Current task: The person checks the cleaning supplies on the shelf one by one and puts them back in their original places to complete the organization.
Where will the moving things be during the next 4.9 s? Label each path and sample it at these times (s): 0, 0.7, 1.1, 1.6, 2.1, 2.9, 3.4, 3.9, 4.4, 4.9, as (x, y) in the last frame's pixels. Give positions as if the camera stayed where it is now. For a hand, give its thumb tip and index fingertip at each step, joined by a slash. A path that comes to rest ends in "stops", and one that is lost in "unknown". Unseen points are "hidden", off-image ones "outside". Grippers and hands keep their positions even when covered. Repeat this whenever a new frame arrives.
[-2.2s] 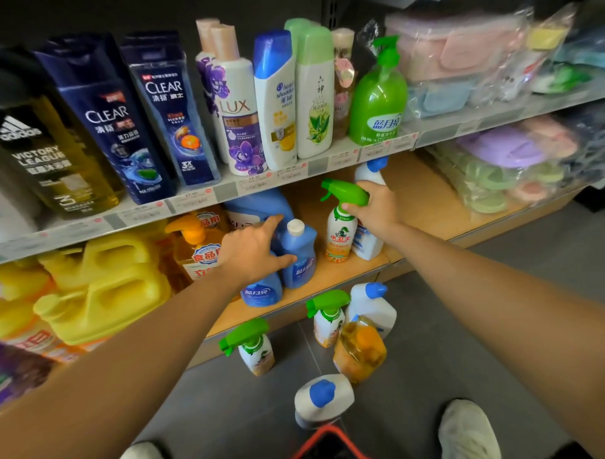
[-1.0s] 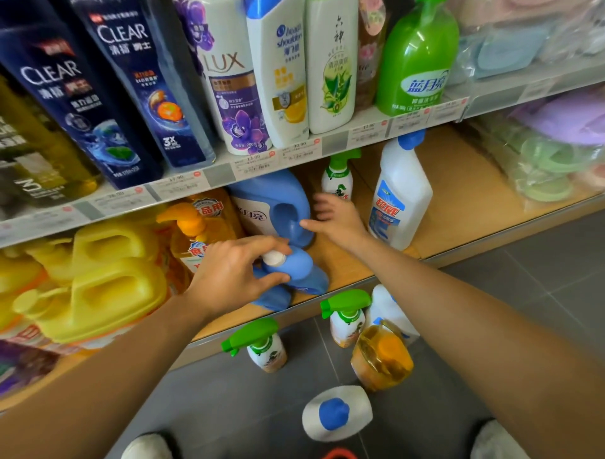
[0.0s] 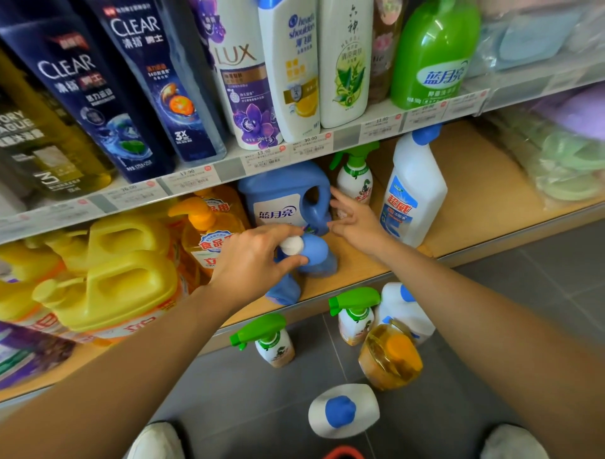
white spray bottle with green trigger: (354, 180) (347, 186) (340, 185) (340, 185) (340, 185) (340, 185) (340, 185) hidden hidden hidden
white spray bottle with green trigger: (355, 318) (355, 318) (355, 318) (352, 323) (356, 290) (360, 225) (354, 209) (351, 167) stops
white spray bottle with green trigger: (271, 343) (271, 343) (271, 343) (273, 344) (276, 340) (289, 327) (314, 283) (354, 234) (354, 228) (353, 233)
small blue detergent bottle with white cap: (312, 254) (309, 240) (310, 240) (311, 251) stops
left hand: (305, 257)/(300, 230) (308, 221)/(293, 200) (308, 221)/(304, 185) (263, 329)/(264, 315) (262, 339)/(260, 316) (276, 319)/(277, 296) (290, 258)/(289, 232) (319, 207)/(321, 187) (309, 232)/(306, 197) (352, 207)/(348, 180)
right hand: (330, 230)/(330, 193) (339, 194)/(358, 169) (350, 228)/(354, 222) (353, 314)/(347, 301) (356, 255)/(349, 232) (367, 242)/(382, 224) (366, 224)/(367, 225) (346, 261)/(353, 225) (350, 252)/(363, 227) (409, 205)/(437, 185)

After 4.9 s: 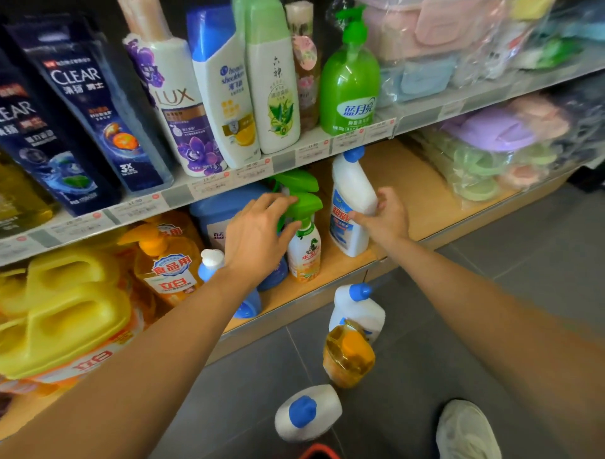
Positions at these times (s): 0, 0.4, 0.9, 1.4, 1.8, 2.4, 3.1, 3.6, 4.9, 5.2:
white toilet cleaner bottle with blue cap: (351, 203) (349, 191) (338, 186) (326, 215) stops
white toilet cleaner bottle with blue cap: (357, 311) (357, 311) (357, 311) (357, 313) (354, 316) (371, 295) (342, 228) (342, 217) (335, 211) (335, 211)
white toilet cleaner bottle with blue cap: (307, 413) (307, 413) (307, 413) (307, 413) (311, 414) (294, 384) (298, 388) (281, 347) (277, 319) (289, 288)
left hand: (297, 221)/(292, 197) (291, 211)/(291, 200) (292, 211)/(292, 198) (282, 255)/(288, 218) (313, 442)/(305, 404) (272, 356)/(270, 341) (287, 354)/(291, 339) (281, 334)/(275, 319) (289, 273)/(265, 272) (292, 235)/(275, 233)
right hand: (350, 215)/(371, 196) (356, 211)/(370, 196) (342, 201)/(355, 195) (344, 293)/(349, 280) (352, 303)/(355, 288) (370, 253)/(378, 251) (337, 192)/(339, 184) (338, 224)/(367, 189) (284, 343)/(283, 298) (295, 298)/(297, 267)

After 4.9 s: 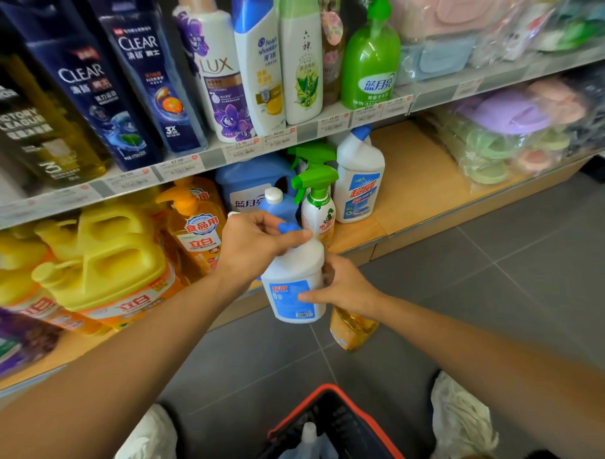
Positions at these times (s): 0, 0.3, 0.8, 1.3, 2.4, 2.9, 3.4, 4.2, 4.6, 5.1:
white spray bottle with green trigger: (319, 210) (319, 210) (319, 210) (319, 210) (319, 210) (319, 210) (327, 209) (301, 214) stops
white toilet cleaner bottle with blue cap: (294, 275) (307, 245) (379, 197) (376, 195) (362, 192) (366, 190) (373, 187) (347, 194) stops
orange dish soap pump bottle: (352, 326) (352, 326) (352, 326) (352, 326) (352, 326) (352, 326) (352, 326) (351, 321) (345, 313) (302, 320)
left hand: (308, 233)/(285, 232) (314, 195)/(297, 195) (319, 200)/(314, 165) (310, 202)/(313, 166) (308, 206)/(313, 167) (309, 203)/(316, 166) (320, 180)/(319, 166) (243, 240)/(246, 210) (244, 237)/(238, 210) (247, 229)/(233, 208)
right hand: (300, 298)/(299, 260) (311, 258)/(314, 231) (381, 210)/(388, 198) (382, 216)/(384, 197) (349, 183)/(373, 162) (365, 206)/(385, 161) (369, 206)/(390, 171) (357, 333)/(357, 299) (351, 314)/(351, 300) (306, 312)/(296, 298)

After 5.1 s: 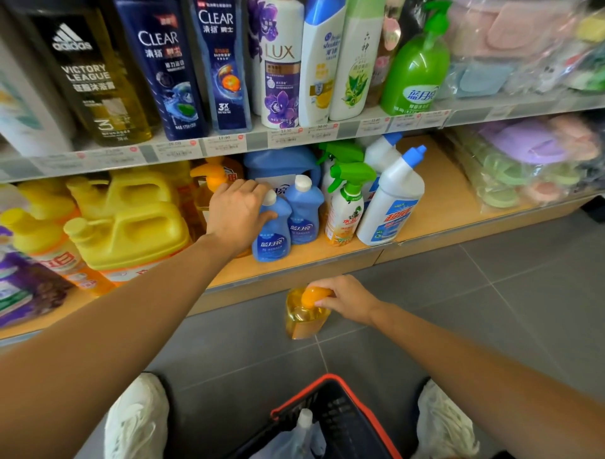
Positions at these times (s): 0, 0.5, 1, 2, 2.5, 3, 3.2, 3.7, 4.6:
orange dish soap pump bottle: (307, 311) (295, 312) (258, 264) (239, 245) (245, 246) (245, 241) (236, 242) (237, 243) (222, 248)
left hand: (271, 215)/(260, 193) (268, 243)/(272, 220) (278, 300)/(252, 254) (245, 263)/(216, 208) (239, 251)/(230, 204) (239, 242)/(221, 206) (221, 240)/(204, 211) (237, 245)/(220, 178) (277, 214)/(279, 180)
right hand: (315, 303)/(307, 289) (293, 305)/(292, 297) (249, 235)/(248, 214) (231, 223)/(216, 183) (237, 208)/(228, 193) (219, 195)/(236, 189) (208, 197)/(227, 193) (272, 231)/(264, 186) (311, 195)/(304, 174)

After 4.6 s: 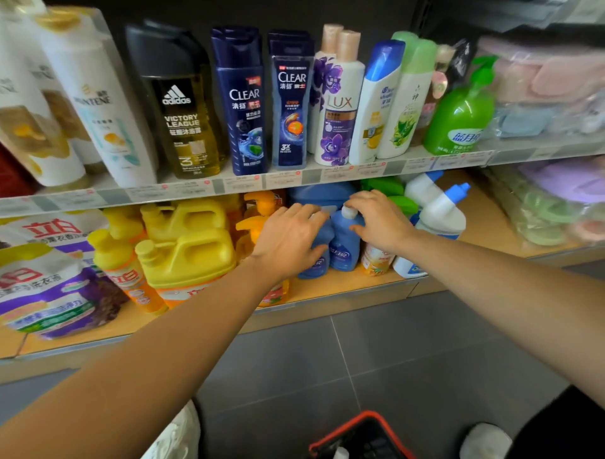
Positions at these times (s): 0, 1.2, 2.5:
small blue detergent bottle with white cap: (345, 239) (363, 250) (347, 249)
small blue detergent bottle with white cap: (315, 249) (318, 259) (306, 270)
left hand: (324, 244)/(326, 211) (323, 237)/(321, 223) (208, 244)/(208, 224)
right hand: (354, 226)/(348, 206) (358, 230)/(351, 217) (262, 242)/(263, 223)

